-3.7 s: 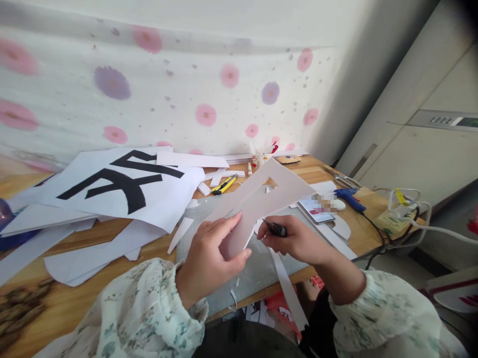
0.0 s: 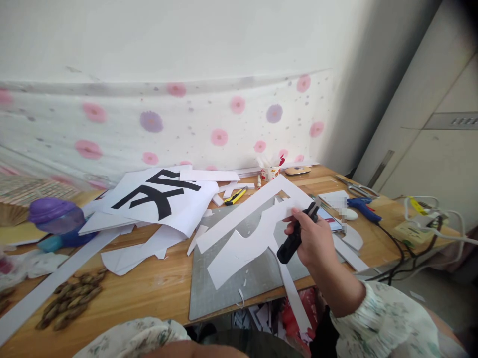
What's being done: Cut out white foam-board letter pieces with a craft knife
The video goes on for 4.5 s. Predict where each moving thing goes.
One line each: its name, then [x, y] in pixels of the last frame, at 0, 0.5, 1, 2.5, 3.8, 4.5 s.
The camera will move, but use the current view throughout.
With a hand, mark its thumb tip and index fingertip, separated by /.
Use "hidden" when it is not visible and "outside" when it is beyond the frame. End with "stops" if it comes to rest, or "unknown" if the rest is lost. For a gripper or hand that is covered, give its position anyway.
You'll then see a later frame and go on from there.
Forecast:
white foam-board letter piece: [252, 229] [251, 231] [244, 250] [225, 233] [186, 270] [188, 279]
black craft knife: [296, 236] [295, 236] [295, 234] [275, 247] [262, 238] [258, 243]
right hand: [291, 207]/[295, 214] [289, 208]/[292, 215] [286, 209]/[291, 219] [254, 235]/[263, 238] [249, 244]/[255, 250] [246, 251]/[256, 254]

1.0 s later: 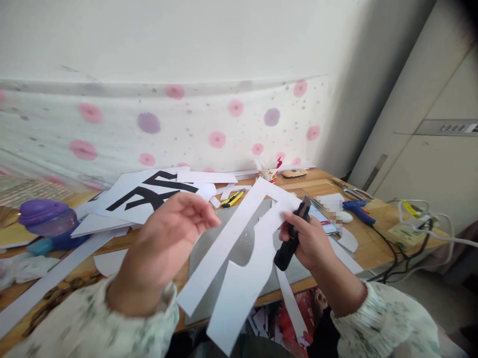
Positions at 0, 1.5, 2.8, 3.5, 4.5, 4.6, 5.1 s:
white foam-board letter piece: [240, 254] [221, 236] [181, 274] [183, 283] [182, 284] [182, 284] [188, 284]
black craft knife: [291, 237] [271, 250] [258, 241] [255, 246] [261, 247] stops
left hand: [191, 218]/[203, 209] [234, 220]/[236, 230] [246, 236]/[238, 243] [242, 242]/[240, 247] [240, 241]/[240, 249] [239, 241]/[240, 250] [241, 241]/[241, 246]
right hand: [282, 212]/[288, 222] [250, 238]/[259, 241] [245, 247]/[251, 253] [242, 255]/[252, 258] [248, 255]/[258, 258] [248, 254]/[260, 257] [252, 253]/[264, 254]

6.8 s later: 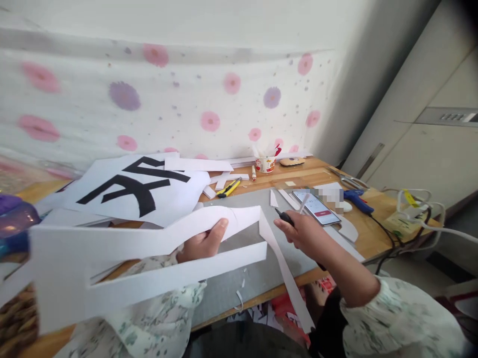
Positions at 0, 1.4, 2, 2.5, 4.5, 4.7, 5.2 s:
white foam-board letter piece: hidden [252, 229] [233, 282] [141, 299] [167, 290] [227, 279] [243, 263]
black craft knife: [288, 221] [321, 222] [311, 234] [276, 266] [322, 260] [323, 217] [298, 222]
long tapered white foam strip: [288, 278] [288, 278] [288, 278] [279, 259] [288, 239] [275, 212] [275, 212]
right hand: [276, 217]/[287, 229] [305, 203]/[307, 202] [289, 215]/[289, 220] [275, 284]/[274, 256] [324, 267]/[312, 267] [311, 222]/[306, 215] [289, 228]/[284, 217]

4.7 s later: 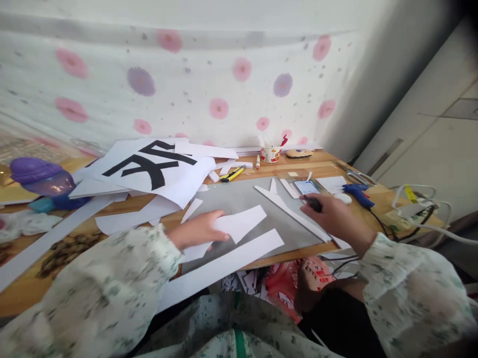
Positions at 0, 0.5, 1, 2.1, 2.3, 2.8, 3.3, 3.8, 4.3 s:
white foam-board letter piece: [220, 247] [237, 237] [249, 232] stops
black craft knife: [314, 204] [291, 207] [266, 214] [259, 214] [258, 213] [260, 214] [261, 216] [262, 220] [264, 223]
left hand: [228, 235]/[227, 221] [238, 227]/[243, 221] [250, 254]/[251, 229] [249, 255]/[250, 230] [249, 254]/[250, 230] [247, 253]/[250, 230] stops
right hand: [302, 207]/[299, 201] [281, 212]/[279, 202] [277, 218]/[264, 208] [279, 215]/[259, 209] [279, 213]/[260, 208] [281, 215]/[264, 210] [282, 222]/[264, 209] [282, 239]/[266, 210] [285, 237]/[271, 217]

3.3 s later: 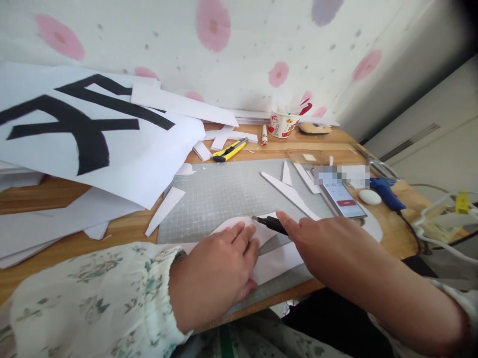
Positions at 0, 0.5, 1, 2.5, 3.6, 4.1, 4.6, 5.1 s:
white foam-board letter piece: [261, 247] [261, 249] [262, 251] [261, 249] [259, 250] [251, 255] [251, 249] [283, 292]
black craft knife: [275, 225] [277, 230] [281, 237] [341, 281] [325, 311] [326, 308] [374, 264] [373, 229]
left hand: [254, 282]/[258, 241] [253, 279]/[257, 242] [255, 279]/[256, 243] [253, 282]/[257, 244] [254, 277]/[254, 245] [254, 256]/[247, 232] [252, 242]/[248, 214] [263, 287]/[281, 233]
right hand: [311, 240]/[280, 213] [306, 263]/[283, 217] [316, 266]/[293, 229] [294, 257]/[284, 242] [293, 277]/[289, 262] [293, 279]/[289, 266] [323, 232]/[329, 205] [327, 220]/[313, 188]

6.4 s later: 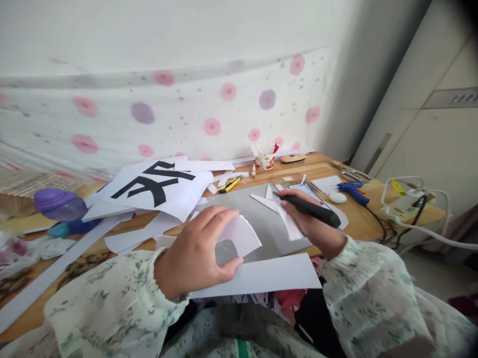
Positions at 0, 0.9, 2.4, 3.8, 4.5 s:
white foam-board letter piece: [243, 254] [235, 216] [223, 213] [229, 209] [229, 207]
black craft knife: [308, 208] [287, 219] [246, 208] [256, 205] [257, 207]
left hand: [232, 252]/[239, 215] [235, 228]/[236, 203] [237, 217]/[223, 220] [234, 224]/[221, 222] [234, 227]/[220, 223]
right hand: [282, 205]/[278, 198] [261, 210]/[272, 197] [241, 219]/[251, 209] [250, 215]/[247, 202] [250, 217]/[249, 203]

